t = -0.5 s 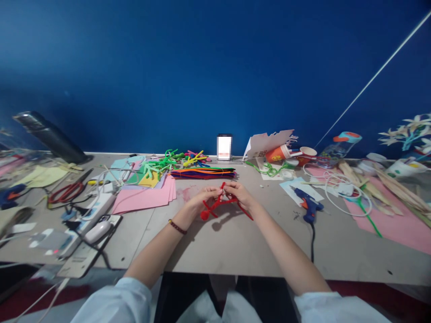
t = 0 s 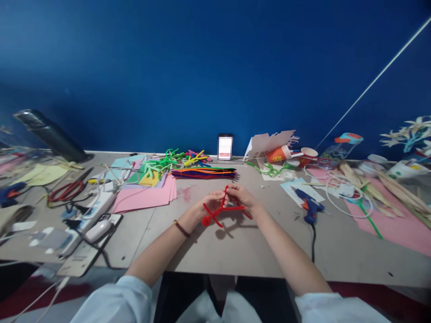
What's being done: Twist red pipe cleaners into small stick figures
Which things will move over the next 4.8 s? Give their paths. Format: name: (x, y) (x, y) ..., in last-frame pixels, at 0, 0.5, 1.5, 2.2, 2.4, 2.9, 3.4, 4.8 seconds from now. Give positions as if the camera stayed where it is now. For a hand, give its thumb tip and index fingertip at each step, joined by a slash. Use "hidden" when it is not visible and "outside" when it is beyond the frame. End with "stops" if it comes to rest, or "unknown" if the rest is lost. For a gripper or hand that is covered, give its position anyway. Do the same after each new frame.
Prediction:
red pipe cleaner stick figure: (222, 208) (223, 189) (219, 196) (226, 196) (224, 197) (218, 200) stops
left hand: (225, 196)/(226, 200) (208, 180)/(210, 177) (219, 150)/(224, 140) (220, 187)/(220, 186) (220, 188)/(220, 191) (223, 190)/(220, 196) (221, 186)/(223, 196) (222, 192)/(223, 199)
right hand: (226, 191)/(226, 195) (232, 177)/(234, 182) (224, 183)/(225, 186) (224, 183)/(224, 187) (223, 185)/(225, 186) (223, 187)/(222, 186) (224, 186)/(226, 188) (226, 185)/(226, 186)

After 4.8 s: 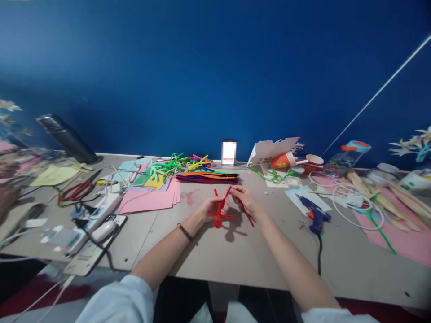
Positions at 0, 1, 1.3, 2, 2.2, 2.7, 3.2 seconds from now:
red pipe cleaner stick figure: (222, 204) (224, 196) (225, 189) (220, 203) (222, 205) (221, 204) (225, 211)
left hand: (225, 196)/(227, 204) (224, 192)/(225, 191) (221, 190)/(223, 190) (226, 194)/(224, 199) (228, 194)/(226, 194) (227, 193)/(226, 199) (229, 200)/(229, 204)

